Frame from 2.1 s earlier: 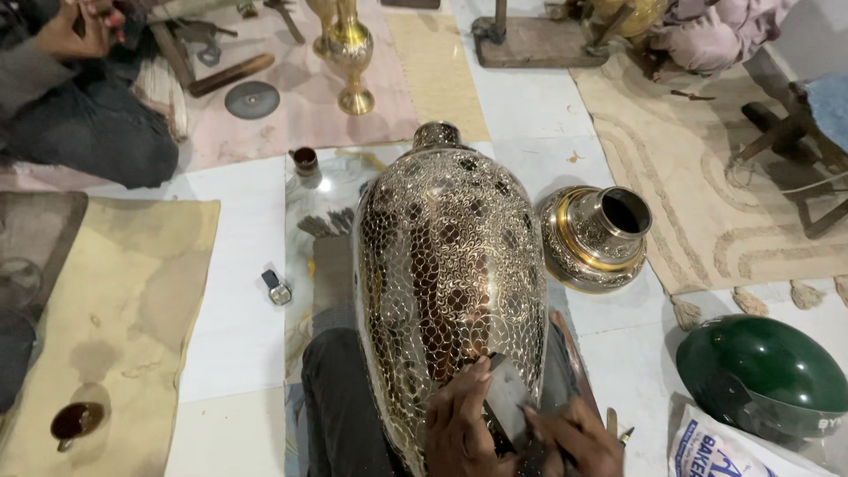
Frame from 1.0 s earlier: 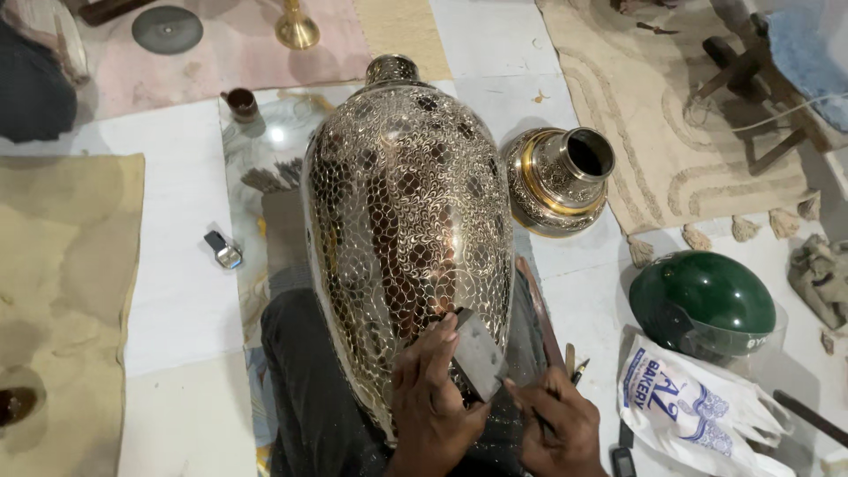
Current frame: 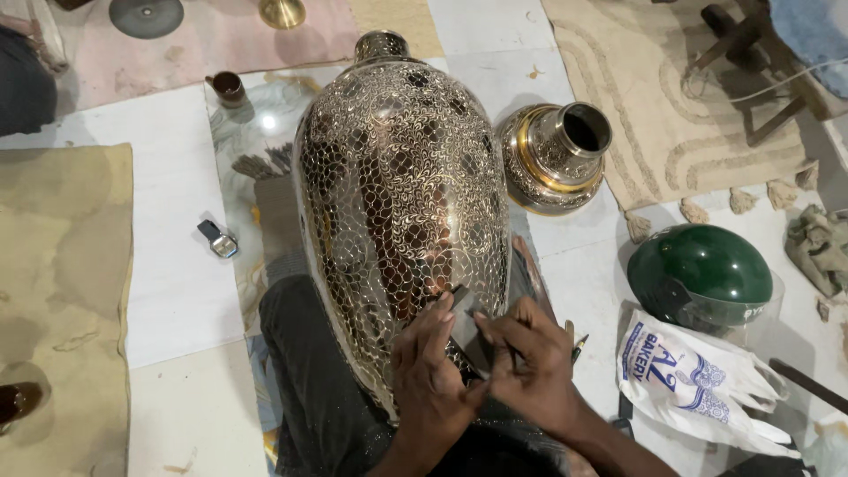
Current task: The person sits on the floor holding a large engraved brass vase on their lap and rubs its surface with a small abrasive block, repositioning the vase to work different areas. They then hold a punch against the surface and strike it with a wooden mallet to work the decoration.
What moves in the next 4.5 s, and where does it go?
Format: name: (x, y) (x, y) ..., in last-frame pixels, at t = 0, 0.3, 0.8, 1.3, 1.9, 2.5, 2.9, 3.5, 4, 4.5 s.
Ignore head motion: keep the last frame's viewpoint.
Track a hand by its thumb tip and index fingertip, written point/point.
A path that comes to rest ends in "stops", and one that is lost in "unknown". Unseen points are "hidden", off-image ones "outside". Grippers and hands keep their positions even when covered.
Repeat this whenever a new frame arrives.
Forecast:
dark metal punch: (504, 342) (516, 364) (505, 341) (521, 371) (512, 347) (526, 380) (528, 372) (512, 346) (501, 318) (513, 340)
left hand: (493, 370)/(446, 316) (504, 367)/(450, 318) (499, 365)/(450, 319) (507, 357)/(450, 317) (500, 372)/(449, 321) (500, 355)/(449, 314) (501, 357)/(454, 317) (498, 368)/(453, 314) (500, 360)/(448, 317) (496, 360)/(449, 320)
right hand: (511, 361)/(493, 340) (521, 367)/(501, 344) (509, 367)/(495, 343) (519, 376)/(501, 346) (517, 357)/(500, 335) (520, 366)/(502, 341) (522, 368)/(499, 339) (513, 350)/(498, 333) (507, 341)/(490, 319) (513, 346)/(499, 332)

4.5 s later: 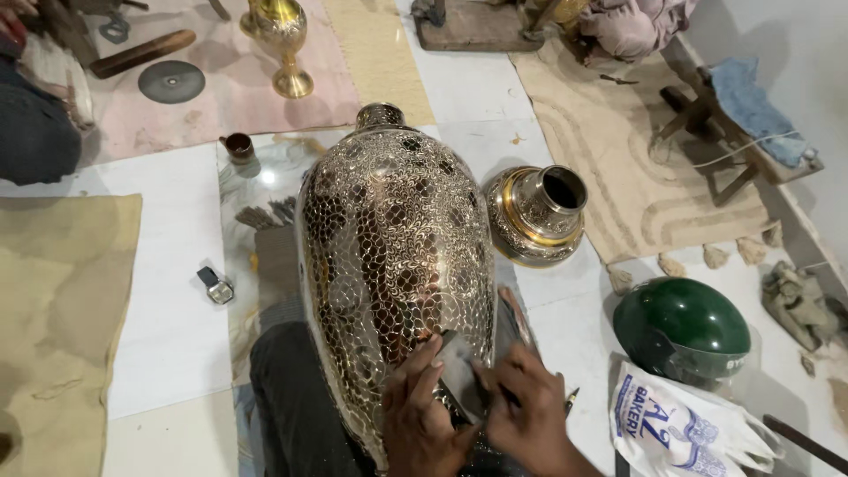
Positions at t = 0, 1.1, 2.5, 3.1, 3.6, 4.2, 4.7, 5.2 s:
grey abrasive block: (460, 372) (482, 417) (526, 420) (546, 346) (546, 355) stops
dark metal punch: (501, 388) (536, 423) (574, 435) (544, 409) (516, 386) hidden hidden hidden
left hand: (484, 408)/(438, 365) (485, 443)/(488, 418) (537, 450)/(546, 416) outside (515, 399)/(495, 368) (513, 392)/(506, 367) (503, 392)/(497, 379) (437, 439)/(423, 468)
right hand: (502, 395)/(487, 380) (484, 439)/(506, 381) (537, 446)/(546, 395) (539, 334)/(563, 326) (526, 387)/(512, 364) (509, 407)/(502, 386) (489, 407)/(482, 400) (559, 387)/(555, 382)

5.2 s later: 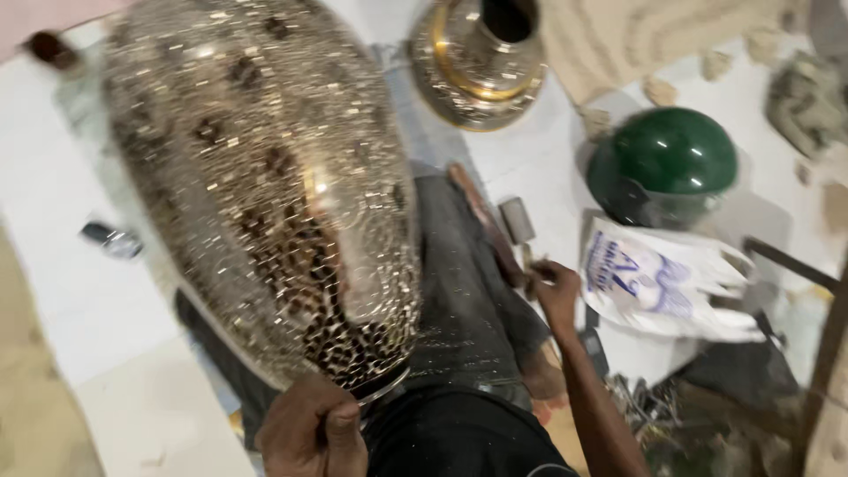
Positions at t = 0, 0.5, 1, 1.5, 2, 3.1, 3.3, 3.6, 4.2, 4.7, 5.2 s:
dark metal punch: hidden hidden (220, 399) (418, 342) (384, 372) hidden hidden (313, 410) (243, 421) (223, 418) (207, 421)
flat brass strip: (527, 258) (527, 258) (527, 258) (527, 258) (527, 258) (527, 258) (529, 270) (532, 253) (414, 233) (408, 275) (406, 292)
left hand: (347, 375)/(346, 398) (176, 295)/(150, 289) (228, 362)/(208, 354) (418, 349)/(406, 325) (388, 374)/(392, 356) unknown
right hand: (519, 260)/(516, 254) (497, 270)/(510, 247) (532, 267)/(536, 264) (434, 347)/(434, 329) (445, 337)/(445, 338) (531, 282)/(533, 265) (518, 266)/(530, 261) (527, 242)/(521, 238) (407, 241)/(401, 259) (414, 271)/(382, 282) (407, 268)/(385, 291)

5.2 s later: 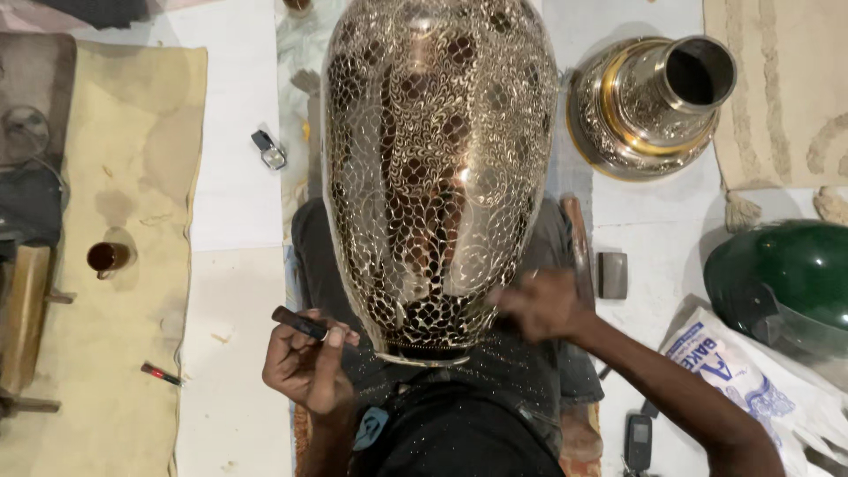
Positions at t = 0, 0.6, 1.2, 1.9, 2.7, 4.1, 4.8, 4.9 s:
dark metal punch: (305, 325) (299, 294) (301, 310) (289, 312) (277, 318) (309, 304) (320, 287) (323, 286)
flat brass strip: (498, 297) (522, 277) (506, 333) (456, 286) (399, 232) (531, 318) (521, 270) (516, 272)
left hand: (333, 329)/(317, 315) (311, 276)/(299, 262) (293, 274)/(299, 264) (276, 272)/(293, 261) (258, 275)/(273, 259) (303, 267)/(315, 260) (325, 250)/(332, 244) (331, 250)/(336, 243)
right hand: (513, 275)/(486, 286) (527, 287)/(512, 308) (507, 305)/(463, 306) (443, 287)/(453, 297) (379, 247)/(366, 249) (506, 273)/(511, 284) (504, 261)/(506, 241) (486, 297)/(473, 305)

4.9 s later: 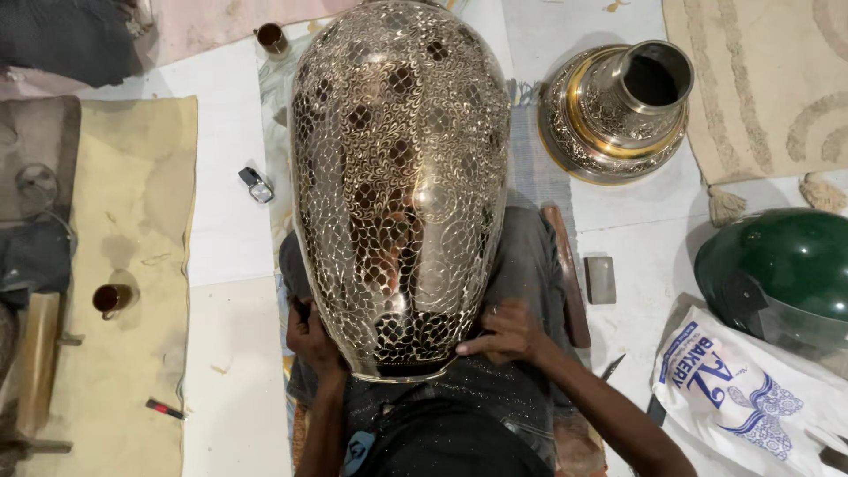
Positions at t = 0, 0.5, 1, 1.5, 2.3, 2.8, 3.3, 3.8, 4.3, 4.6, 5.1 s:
dark metal punch: (301, 310) (269, 297) (273, 297) (268, 300) (286, 304) (283, 347) (289, 330) (259, 276) (276, 280) (295, 284) (274, 290)
flat brass strip: (492, 284) (476, 296) (522, 221) (392, 303) (575, 282) (563, 266) hidden hidden hidden hidden hidden
left hand: (306, 276)/(312, 268) (272, 258)/(277, 259) (284, 260)/(286, 265) (278, 263)/(278, 269) (292, 269)/(275, 274) (289, 303)/(273, 310) (326, 314)/(318, 291) (285, 262)/(274, 250) (276, 248)/(276, 249) (304, 247)/(293, 253) (294, 288)/(284, 264)
right hand: (456, 310)/(443, 319) (459, 301)/(444, 310) (530, 254)/(521, 258) (438, 333)/(386, 298) (577, 278)/(570, 262) (560, 258)/(562, 248) (509, 229)/(514, 230) (483, 229)/(498, 238) (556, 240)/(577, 229) (542, 295)/(573, 254) (558, 287)/(543, 294)

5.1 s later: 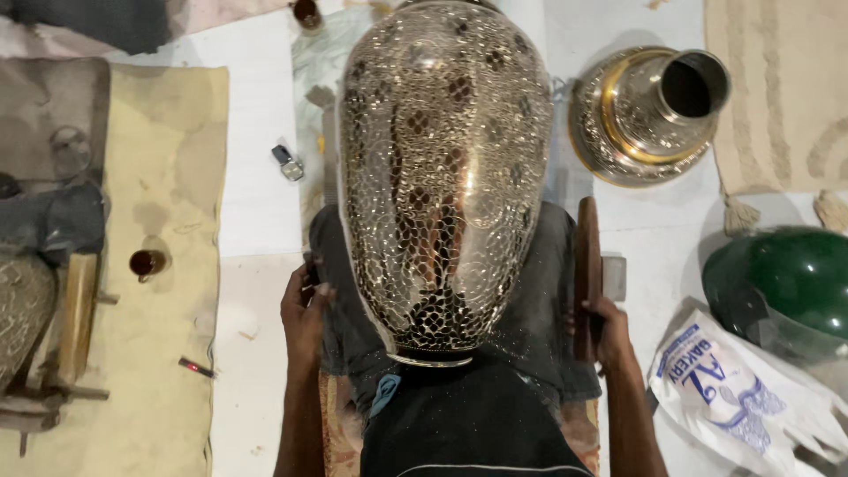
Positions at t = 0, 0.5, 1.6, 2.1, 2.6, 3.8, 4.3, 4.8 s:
dark metal punch: (311, 270) (467, 263) (441, 260) (385, 208) (436, 235) (468, 251) (485, 259) (472, 249)
wooden mallet stick: (587, 278) (577, 256) (547, 241) (514, 237) (523, 245) (591, 251) (616, 257) (587, 266)
left hand: (330, 270)/(320, 245) (473, 266)/(479, 245) (445, 265)/(450, 258) (414, 222)/(402, 196) (431, 254)/(444, 218) (429, 272)/(464, 234) (449, 273)/(482, 243) (433, 267)/(458, 237)
right hand: (577, 286)/(561, 290) (528, 282)/(537, 274) (488, 271)/(499, 272) (464, 267)/(474, 267) (495, 288)/(497, 274) (604, 275)/(598, 253) (587, 292)/(585, 273) (599, 293)/(597, 263)

